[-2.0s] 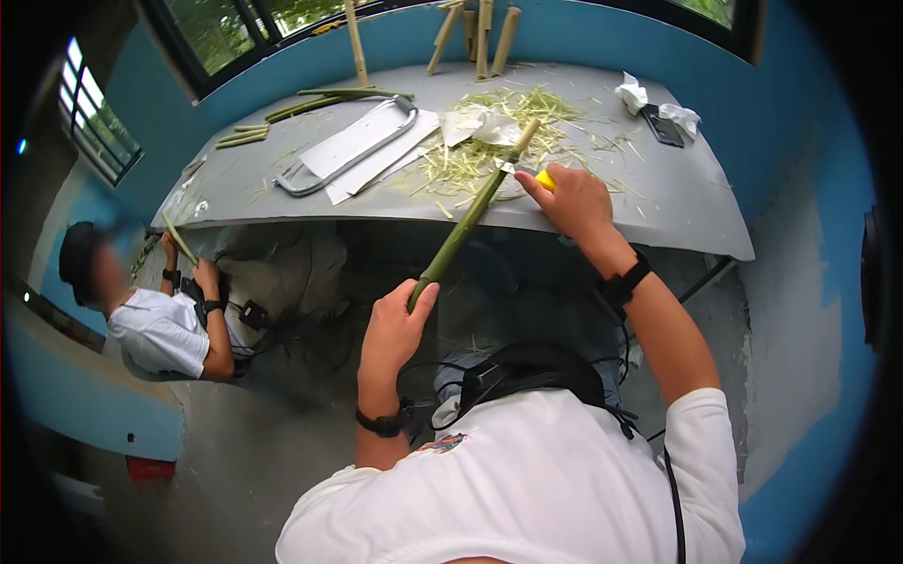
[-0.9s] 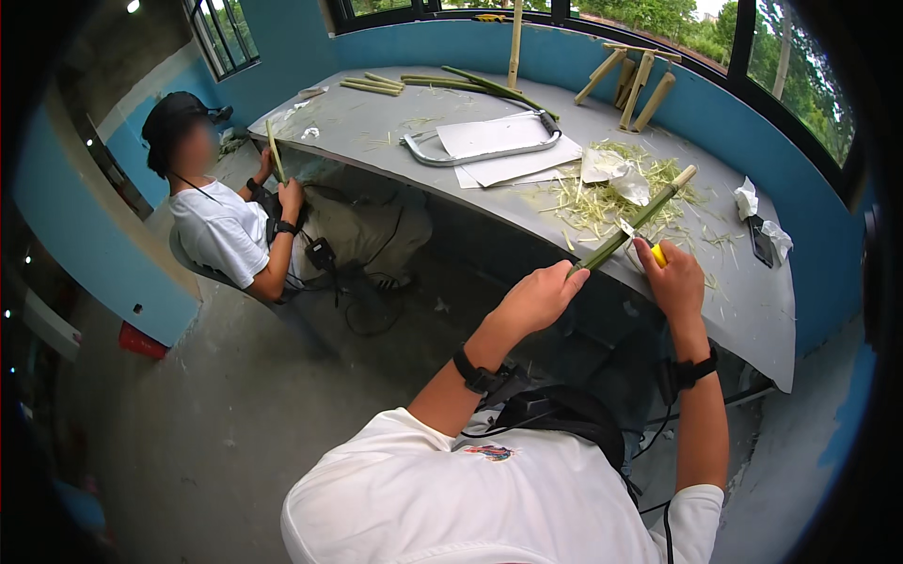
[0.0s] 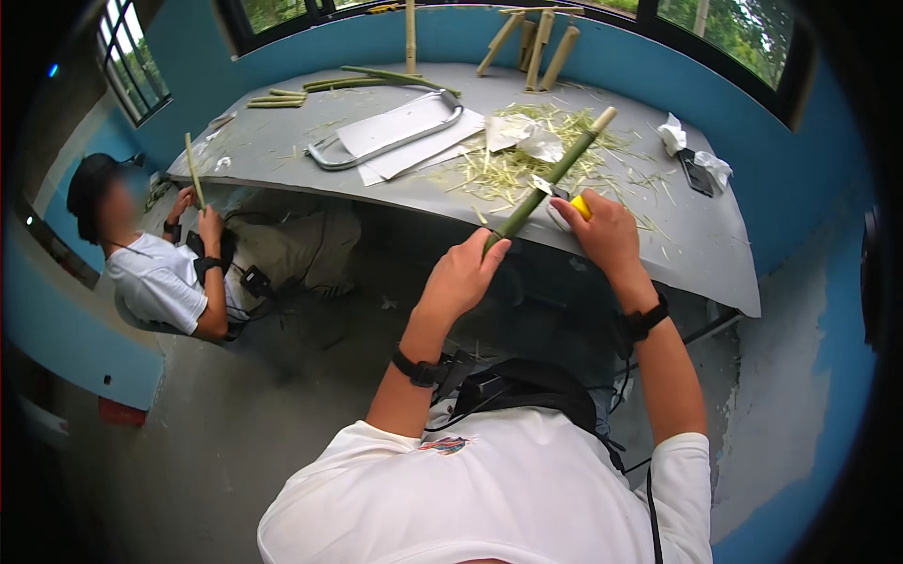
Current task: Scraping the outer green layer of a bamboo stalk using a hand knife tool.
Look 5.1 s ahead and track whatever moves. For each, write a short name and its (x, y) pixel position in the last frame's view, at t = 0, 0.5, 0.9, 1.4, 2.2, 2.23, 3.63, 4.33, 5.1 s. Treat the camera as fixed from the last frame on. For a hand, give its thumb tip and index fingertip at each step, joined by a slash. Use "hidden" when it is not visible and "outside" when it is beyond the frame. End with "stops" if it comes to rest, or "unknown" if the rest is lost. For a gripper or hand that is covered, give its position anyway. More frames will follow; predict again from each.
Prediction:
long green bamboo stalk with pale tip: (528, 206) (530, 205) (527, 198) (526, 201) (530, 202) (531, 202) (510, 235) (518, 209) (516, 213)
left hand: (505, 244)/(488, 252) (506, 236)/(485, 248) (500, 224)/(480, 254) (506, 228)/(480, 253) (505, 229)/(477, 256) (505, 230)/(477, 257) (464, 279)/(437, 315) (493, 237)/(467, 267) (488, 244)/(466, 279)

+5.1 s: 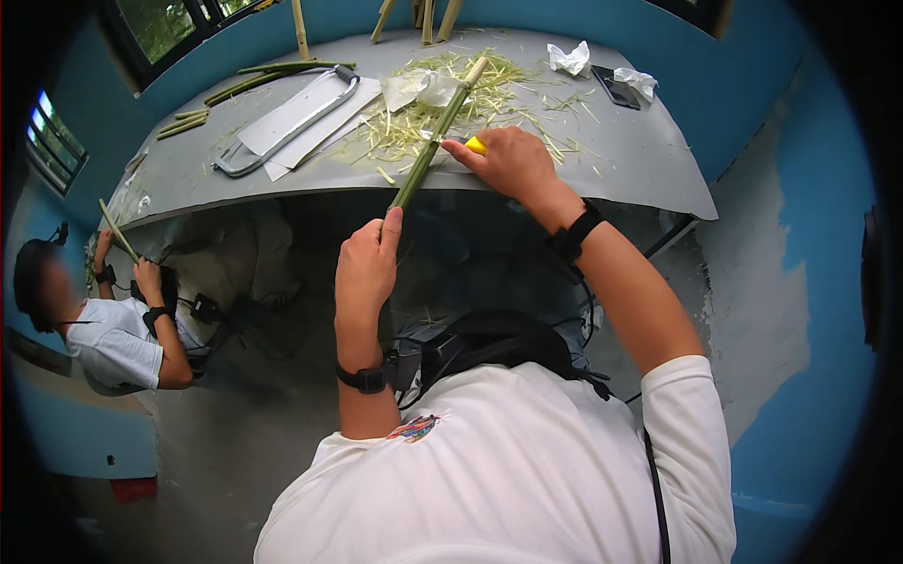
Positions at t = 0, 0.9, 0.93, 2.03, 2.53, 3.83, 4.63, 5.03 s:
long green bamboo stalk with pale tip: (419, 168) (396, 196) (395, 195) (401, 201) (398, 193) (411, 173) (399, 206) (397, 211)
left hand: (396, 208)/(386, 251) (361, 260)/(360, 303) (363, 256)/(362, 299) (368, 262)/(358, 301) (358, 257)/(366, 293) (385, 211)/(386, 247) (365, 266)/(372, 299) (358, 276)/(368, 312)

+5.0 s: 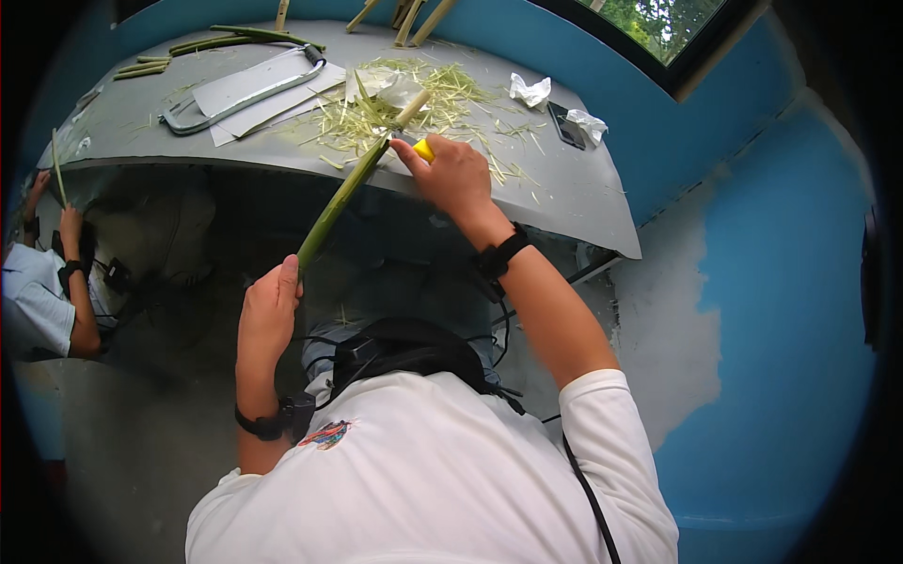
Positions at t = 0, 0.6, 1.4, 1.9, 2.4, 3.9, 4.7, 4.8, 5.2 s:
long green bamboo stalk with pale tip: (340, 199) (361, 162) (366, 157) (336, 198) (364, 177) (351, 203) (366, 153) (363, 155) (351, 171)
left hand: (289, 258)/(291, 299) (322, 199)/(322, 243) (327, 195)/(334, 240) (287, 260)/(295, 304) (325, 217)/(326, 260) (305, 262)/(317, 304) (336, 185)/(346, 227) (334, 187)/(344, 231) (317, 216)/(332, 263)
right hand: (392, 150)/(431, 167) (390, 155)/(431, 171) (394, 151)/(433, 165) (395, 151)/(431, 164) (397, 158)/(433, 172) (403, 152)/(439, 166) (388, 159)/(430, 172) (385, 161)/(428, 172) (378, 166)/(423, 174)

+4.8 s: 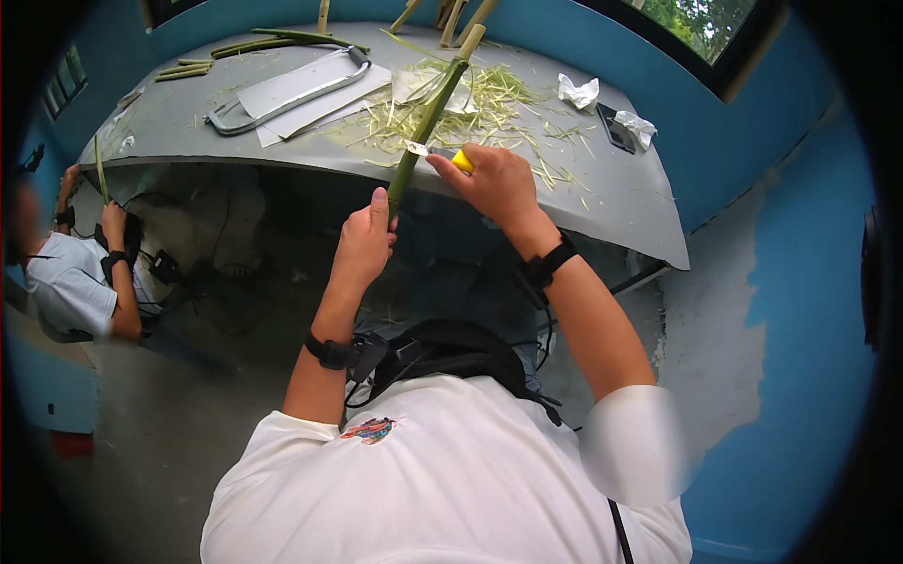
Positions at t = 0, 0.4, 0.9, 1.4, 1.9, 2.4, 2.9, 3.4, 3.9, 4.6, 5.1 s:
long green bamboo stalk with pale tip: (411, 158) (399, 174) (375, 228) (386, 199) (401, 181) (388, 220) (379, 224) (401, 197) (411, 175) (408, 186) (395, 213)
left hand: (382, 190)/(392, 232) (365, 217)/(379, 264) (338, 278)/(351, 321) (356, 232)/(368, 274) (371, 211)/(382, 255) (354, 260)/(365, 303) (342, 263)/(354, 308) (377, 210)/(387, 253) (392, 190)/(404, 232) (387, 209)/(398, 251) (364, 249)/(379, 290)

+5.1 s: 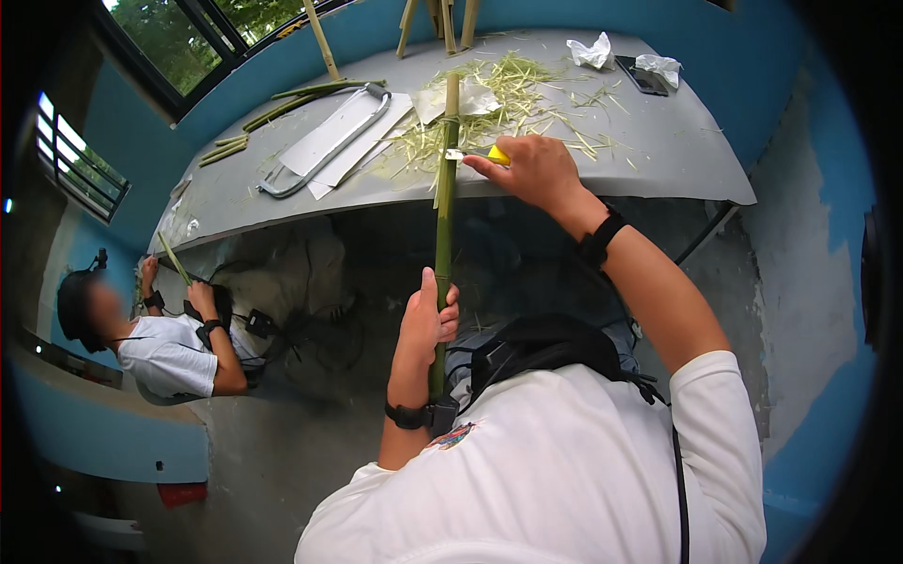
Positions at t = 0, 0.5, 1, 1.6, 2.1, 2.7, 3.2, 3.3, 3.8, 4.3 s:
long green bamboo stalk with pale tip: (446, 228) (451, 195) (446, 227) (436, 243) (451, 195) (450, 205) (446, 239) (444, 250) (436, 266) (442, 230)
left hand: (425, 268)/(449, 303) (435, 221)/(459, 256) (430, 260)/(454, 296) (415, 285)/(438, 321) (435, 218)/(458, 255) (434, 227)/(458, 264) (428, 274)/(449, 311) (424, 289)/(445, 326) (419, 288)/(440, 320) (429, 234)/(446, 270)
right hand: (468, 165)/(515, 169) (468, 172)/(514, 172) (468, 167)/(516, 170) (467, 164)/(516, 167) (464, 175)/(513, 173) (465, 173)/(513, 171) (467, 164)/(512, 165) (468, 163)/(512, 164) (491, 162)/(533, 167) (489, 161)/(533, 164)

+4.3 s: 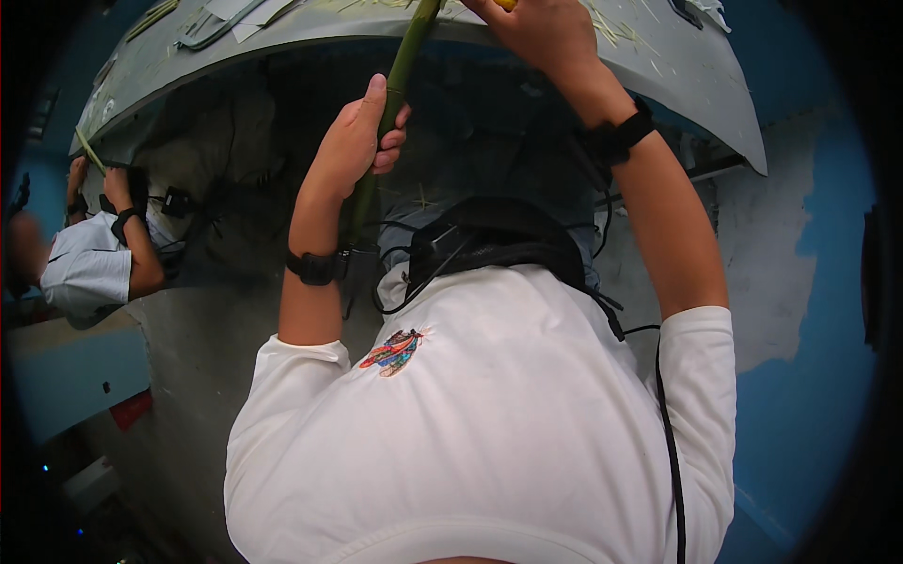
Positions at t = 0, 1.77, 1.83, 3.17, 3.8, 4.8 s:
long green bamboo stalk with pale tip: (401, 70) (401, 156) (401, 157) (380, 170) stops
left hand: (380, 74)/(397, 126) (439, 221)/(437, 219) (439, 220)/(439, 216) (442, 244)/(474, 214) (434, 234)/(480, 219) (442, 244)/(479, 211)
right hand: outside/(547, 18) (481, 1)/(509, 1) (491, 4)/(508, 0) (497, 7)/(493, 1) stops

